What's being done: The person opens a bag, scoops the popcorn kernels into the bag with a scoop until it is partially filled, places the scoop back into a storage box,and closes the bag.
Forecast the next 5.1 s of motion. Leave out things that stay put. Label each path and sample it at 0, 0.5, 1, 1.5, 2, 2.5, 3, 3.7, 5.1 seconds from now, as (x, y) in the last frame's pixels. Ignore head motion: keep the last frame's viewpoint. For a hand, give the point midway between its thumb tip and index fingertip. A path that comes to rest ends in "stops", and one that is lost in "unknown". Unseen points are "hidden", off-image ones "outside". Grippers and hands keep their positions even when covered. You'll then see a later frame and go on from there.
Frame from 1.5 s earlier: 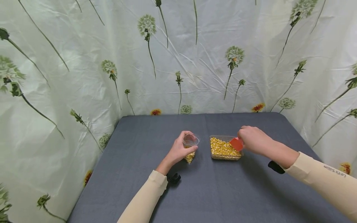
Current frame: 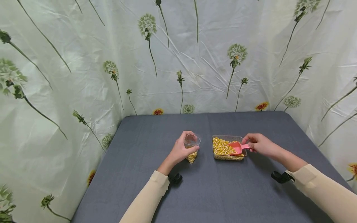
pink plastic scoop: (238, 148) (240, 150) (241, 150) (240, 152) (240, 149) (240, 147) (239, 145) (232, 140) (206, 139)
right hand: (245, 145) (249, 148) (250, 156) (250, 159) (251, 157) (250, 154) (249, 152) (242, 147) (216, 142)

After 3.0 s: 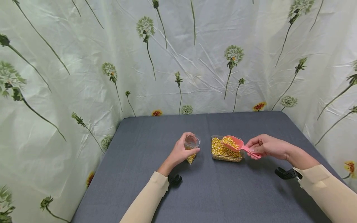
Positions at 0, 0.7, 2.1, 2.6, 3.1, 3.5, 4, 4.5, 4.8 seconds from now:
pink plastic scoop: (237, 144) (230, 140) (204, 139) (201, 139) (200, 139) (199, 139) stops
right hand: (247, 151) (240, 146) (214, 142) (210, 142) (209, 140) stops

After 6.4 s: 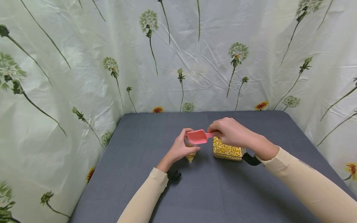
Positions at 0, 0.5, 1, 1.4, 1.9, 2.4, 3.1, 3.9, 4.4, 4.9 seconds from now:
pink plastic scoop: (200, 136) (206, 134) (216, 133) (226, 137) (234, 141) (240, 143) (237, 143) (234, 144) (235, 146) (237, 148)
right hand: (209, 137) (217, 135) (228, 134) (237, 139) (245, 142) (249, 142) (247, 141) (244, 146) (246, 149) (248, 153)

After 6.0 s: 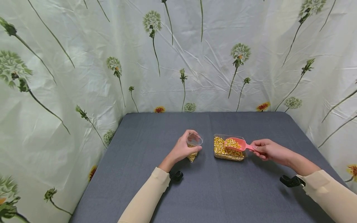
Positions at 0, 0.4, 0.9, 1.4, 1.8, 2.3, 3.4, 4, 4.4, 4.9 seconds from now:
pink plastic scoop: (240, 145) (241, 144) (240, 142) (238, 140) (234, 138) (224, 134) (210, 135) (206, 137) (204, 137) (203, 138)
right hand: (251, 150) (253, 149) (252, 147) (250, 145) (246, 143) (237, 138) (222, 138) (218, 138) (216, 139) (215, 138)

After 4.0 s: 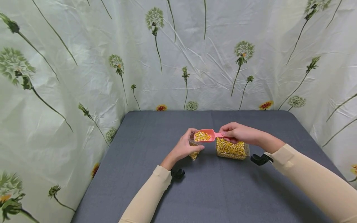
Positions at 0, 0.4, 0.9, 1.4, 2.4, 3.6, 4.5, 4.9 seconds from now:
right hand: (220, 137) (219, 138) (217, 137) (216, 137) (215, 136) (215, 137) (214, 133) (213, 132)

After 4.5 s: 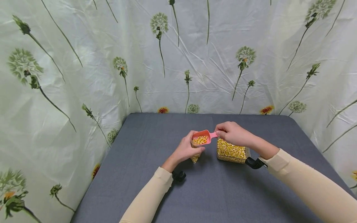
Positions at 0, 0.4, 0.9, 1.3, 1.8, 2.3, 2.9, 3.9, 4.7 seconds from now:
pink plastic scoop: (204, 138) (204, 137) (204, 136) (204, 137) (207, 135) (221, 131) (240, 144) (235, 148) (240, 147)
right hand: (215, 136) (215, 135) (215, 134) (214, 134) (217, 134) (233, 133) (253, 144) (246, 149) (252, 151)

